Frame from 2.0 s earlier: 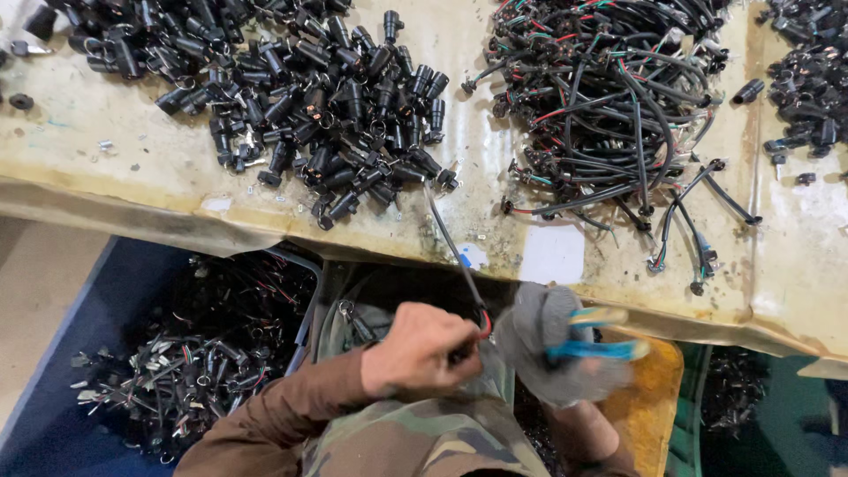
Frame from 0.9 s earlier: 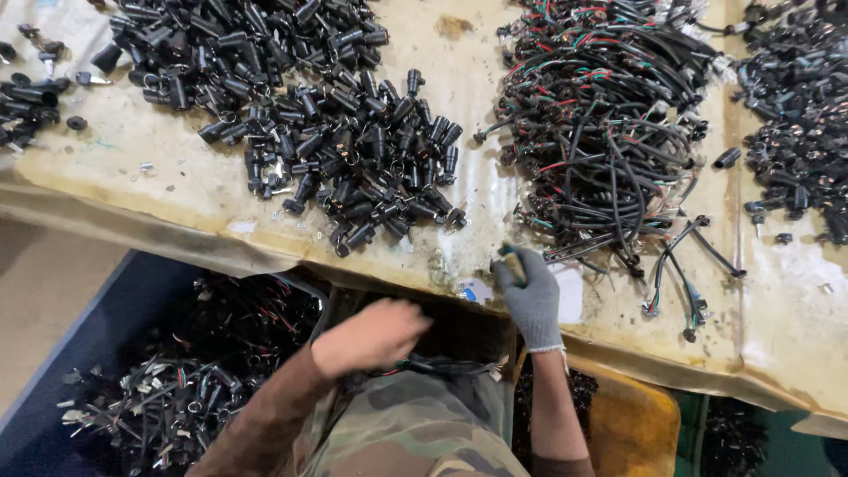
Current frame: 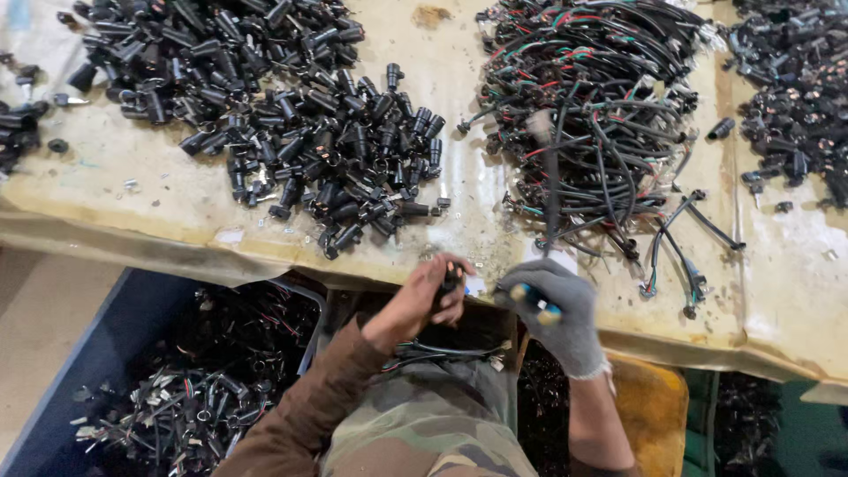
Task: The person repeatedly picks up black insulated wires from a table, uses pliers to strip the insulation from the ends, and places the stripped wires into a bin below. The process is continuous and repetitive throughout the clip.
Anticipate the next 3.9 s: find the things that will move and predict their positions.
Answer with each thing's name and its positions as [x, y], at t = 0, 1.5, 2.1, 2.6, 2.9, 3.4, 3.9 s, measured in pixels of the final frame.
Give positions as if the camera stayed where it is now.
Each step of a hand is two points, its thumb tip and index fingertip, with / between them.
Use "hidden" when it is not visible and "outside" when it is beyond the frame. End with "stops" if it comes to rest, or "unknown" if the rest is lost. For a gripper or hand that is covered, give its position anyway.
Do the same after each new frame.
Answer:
blue-handled pliers: [533, 302] [527, 330] [512, 322] [511, 327] [554, 349] [495, 313] [573, 350]
black cylindrical switch body: [448, 281] [451, 325] [442, 316] [442, 314] [446, 318] [452, 316] [476, 371]
black sleeved wire with connector: [551, 199] [471, 268] [490, 259] [486, 254] [538, 269] [482, 252] [498, 293]
left hand: [443, 260]/[467, 276] [468, 349]/[464, 335] [467, 330]/[467, 299] [468, 345]/[462, 304] [465, 344]/[467, 326] [460, 335]/[449, 313] [491, 392]/[497, 366]
right hand: [506, 307]/[514, 294] [488, 337]/[485, 328] [480, 319]/[484, 302] [476, 321]/[483, 307] [501, 332]/[517, 321] [462, 309]/[470, 293] [610, 359]/[564, 356]

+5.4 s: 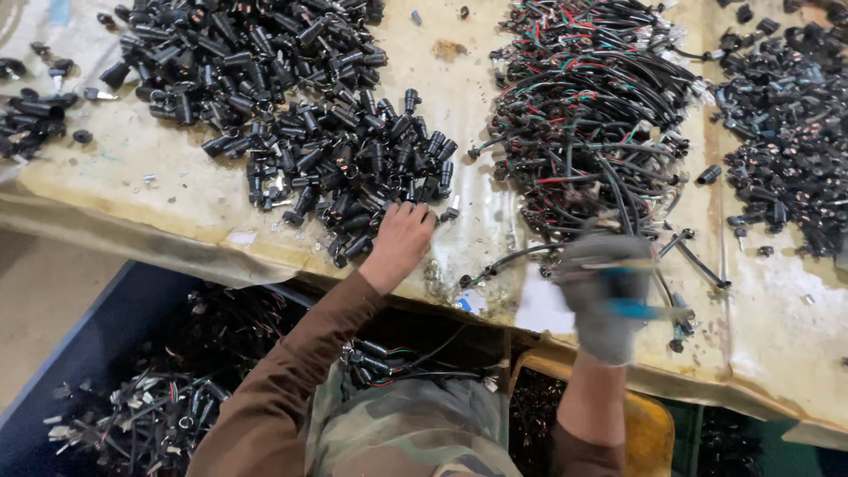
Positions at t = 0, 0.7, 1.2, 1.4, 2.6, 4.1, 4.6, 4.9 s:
blue-handled pliers: [628, 291] [490, 285] [494, 276] [510, 278] [575, 357] [541, 362] [495, 349] [509, 360]
black cylindrical switch body: hidden [455, 301] [443, 332] [444, 315] [478, 395] [465, 341] [456, 327] [457, 350]
black sleeved wire with connector: hidden [572, 214] [572, 214] [572, 214] [503, 306] [504, 287] [500, 274] [481, 273]
left hand: [428, 239]/[433, 217] [470, 335]/[461, 306] [448, 319]/[454, 326] [466, 335]/[463, 319] [485, 408]/[493, 369] [477, 353]/[479, 325] [461, 332]/[459, 315] [466, 375]/[461, 347]
right hand: [552, 267]/[559, 251] [491, 296]/[494, 273] [500, 290]/[506, 273] [503, 278]/[517, 272] [634, 367]/[573, 364] [495, 360]/[509, 340] [480, 326]/[489, 317] [489, 360]/[485, 340]

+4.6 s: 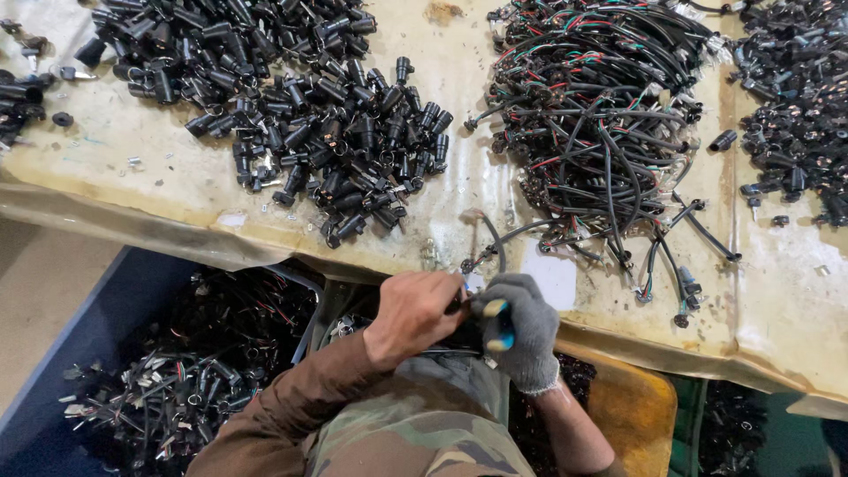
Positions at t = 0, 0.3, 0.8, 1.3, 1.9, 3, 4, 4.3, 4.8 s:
blue-handled pliers: [497, 325] [510, 336] [558, 332] [587, 322] [599, 379] [461, 238] [468, 272] [470, 278] [564, 314]
black cylindrical switch body: [457, 303] [457, 327] [463, 326] [483, 349] [488, 356] hidden hidden hidden hidden
black sleeved wire with connector: [500, 248] [478, 247] [481, 264] [495, 285] [499, 302] hidden hidden hidden hidden
black cylindrical switch body: hidden hidden hidden hidden hidden hidden [428, 270] [409, 279] [443, 303]
left hand: [462, 308]/[459, 290] [467, 351]/[462, 323] [473, 342]/[461, 325] [493, 372]/[491, 335] [496, 374]/[499, 335] [458, 131]/[449, 110] [432, 275]/[441, 275] [424, 288]/[431, 279] [466, 325]/[473, 302]
right hand: [481, 302]/[490, 292] [491, 336]/[486, 316] [505, 329]/[518, 320] [650, 336]/[583, 332] [600, 386]/[564, 384] [460, 245]/[463, 223] [474, 287]/[473, 261] [475, 290]/[475, 270] [500, 303]/[509, 295]

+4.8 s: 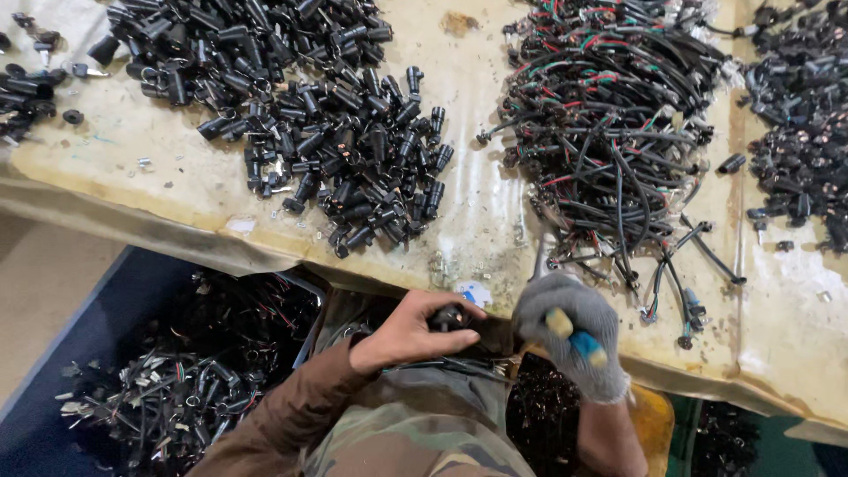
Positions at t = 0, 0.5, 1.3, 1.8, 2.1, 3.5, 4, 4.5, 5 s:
blue-handled pliers: [574, 337] [494, 310] [588, 335] [533, 171] [506, 251] [486, 305] [474, 304] [519, 349] [493, 335]
black cylindrical switch body: [448, 318] [445, 317] [466, 348] [390, 350] hidden hidden hidden hidden hidden
black sleeved wire with connector: [542, 252] [482, 260] [505, 332] [455, 391] hidden hidden hidden hidden hidden
black cylindrical switch body: hidden hidden hidden hidden hidden [435, 292] [438, 283] [464, 338] [448, 345]
black sleeved wire with connector: hidden hidden hidden hidden hidden [509, 252] [480, 246] [473, 252] [465, 258]
left hand: [471, 341]/[478, 318] [459, 331]/[456, 305] [475, 355]/[481, 335] [392, 380]/[404, 356] [439, 229]/[423, 210] [432, 280]/[439, 287] [433, 272]/[445, 273] [482, 367]/[497, 343] [460, 372]/[462, 354]
right hand: [507, 322]/[518, 315] [461, 305]/[470, 292] [567, 332]/[544, 330] [548, 173]/[548, 160] [499, 247]/[493, 242] [458, 314]/[467, 302] [447, 306]/[451, 301] [498, 353]/[496, 339] [456, 343]/[463, 332]

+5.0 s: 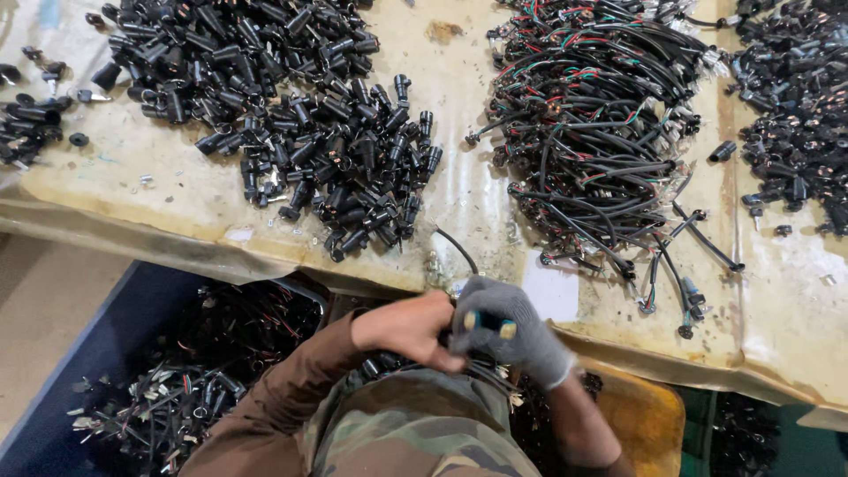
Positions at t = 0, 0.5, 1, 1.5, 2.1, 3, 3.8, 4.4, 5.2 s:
blue-handled pliers: [489, 325] [570, 359] [575, 349] [572, 340] [572, 344] [582, 324] [549, 171] [675, 196] [489, 239]
black cylindrical switch body: [447, 338] [483, 388] [474, 381] [473, 374] [481, 379] [470, 345] [399, 360] hidden hidden
black sleeved wire with connector: [460, 252] [517, 293] [507, 292] [506, 284] [500, 294] [501, 278] [471, 378] hidden hidden
left hand: [459, 364]/[461, 347] [494, 409]/[485, 386] [490, 396]/[487, 376] [489, 388]/[490, 367] [494, 388]/[493, 371] [490, 360]/[495, 318] [402, 381]/[438, 356] [452, 126]/[442, 103] [416, 212]/[398, 201]
right hand: [453, 334]/[459, 323] [581, 371]/[551, 369] [585, 351]/[547, 362] [573, 340]/[541, 346] [617, 328]/[566, 346] [615, 322]/[565, 328] [523, 179]/[540, 187] [635, 178]/[636, 175] [481, 241]/[480, 229]

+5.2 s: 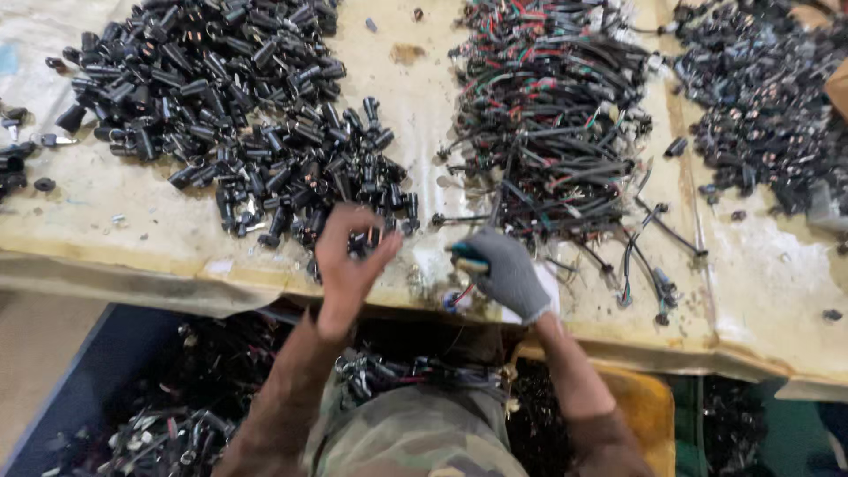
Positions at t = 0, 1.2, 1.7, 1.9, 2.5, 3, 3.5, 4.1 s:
blue-handled pliers: [466, 257] [531, 306] [482, 346] [474, 388] [550, 369] [543, 321] [594, 305] [469, 280]
black cylindrical switch body: [362, 242] [431, 339] [434, 349] [437, 397] [461, 422] [402, 420] hidden hidden
black sleeved wire with connector: hidden [531, 215] [445, 273] [425, 330] [441, 382] [457, 434] hidden hidden
left hand: [394, 237]/[375, 228] [455, 360]/[459, 338] [449, 373]/[446, 350] [448, 421]/[450, 398] [480, 443]/[493, 416] [412, 456]/[426, 449] [412, 350]/[415, 343] [440, 277]/[422, 248]
right hand: [459, 260]/[457, 248] [479, 295]/[494, 282] [447, 347]/[450, 338] [458, 395]/[454, 379] [562, 383]/[526, 393] [498, 327]/[510, 322] [520, 283]/[519, 283] [471, 298]/[481, 276]

